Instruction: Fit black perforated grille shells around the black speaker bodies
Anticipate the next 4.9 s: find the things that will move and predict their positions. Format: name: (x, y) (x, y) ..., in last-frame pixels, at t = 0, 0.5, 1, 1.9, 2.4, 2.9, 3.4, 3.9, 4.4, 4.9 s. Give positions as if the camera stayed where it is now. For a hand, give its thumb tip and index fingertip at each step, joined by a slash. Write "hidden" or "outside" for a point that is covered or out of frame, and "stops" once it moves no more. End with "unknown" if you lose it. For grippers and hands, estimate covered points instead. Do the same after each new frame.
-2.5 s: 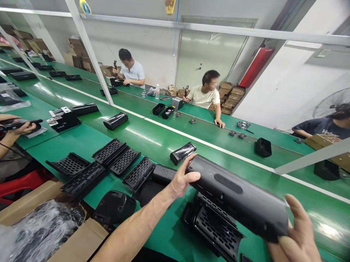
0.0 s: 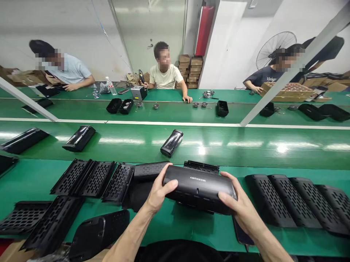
black speaker with perforated grille: (200, 189) (209, 193) (210, 192) (220, 153) (220, 142) (231, 144) stops
black mesh fabric sheet: (139, 196) (139, 196) (139, 196) (139, 196) (145, 195) (151, 195) (203, 202) (206, 199) (210, 196) (205, 199)
right hand: (222, 189)/(221, 173) (231, 186)/(225, 178) (234, 191)/(230, 179) (239, 172)/(231, 170) (229, 149)/(230, 148) unknown

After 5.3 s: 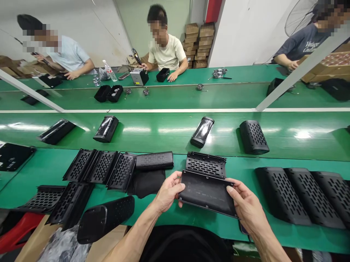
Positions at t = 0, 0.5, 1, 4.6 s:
black perforated grille shell: (208, 194) (208, 196) (209, 196) (180, 204)
left hand: (187, 185)/(187, 179) (183, 191)/(186, 179) (184, 192)/(187, 179) (183, 192)/(182, 159)
right hand: (228, 185)/(226, 180) (232, 193)/(226, 181) (231, 191)/(225, 180) unknown

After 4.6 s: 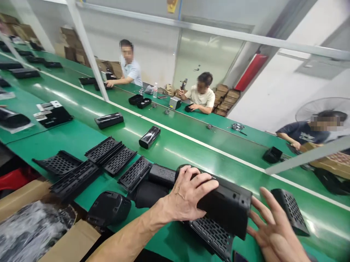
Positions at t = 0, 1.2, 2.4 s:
black perforated grille shell: (221, 215) (204, 247) (208, 250)
black speaker body: (216, 200) (206, 236) (208, 250)

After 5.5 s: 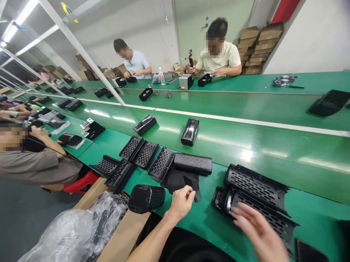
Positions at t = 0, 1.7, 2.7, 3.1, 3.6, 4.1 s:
black perforated grille shell: (261, 221) (255, 224) (247, 216) (252, 217) (249, 215) (246, 216)
black mesh fabric sheet: (184, 183) (253, 224) (248, 216) (252, 217) (250, 215) (246, 216)
left hand: (194, 191)/(194, 196) (226, 200)/(221, 200) (221, 203)/(213, 184) (231, 219)/(234, 217) (232, 219)/(232, 218) (216, 187)/(215, 186)

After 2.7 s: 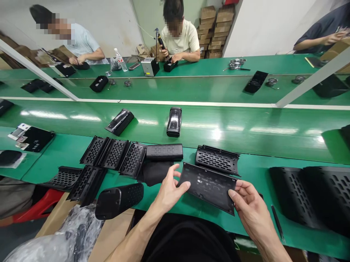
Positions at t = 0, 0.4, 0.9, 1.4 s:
left hand: (188, 183)/(181, 168) (195, 195)/(198, 192) (196, 195)/(196, 193) (181, 171)/(183, 169)

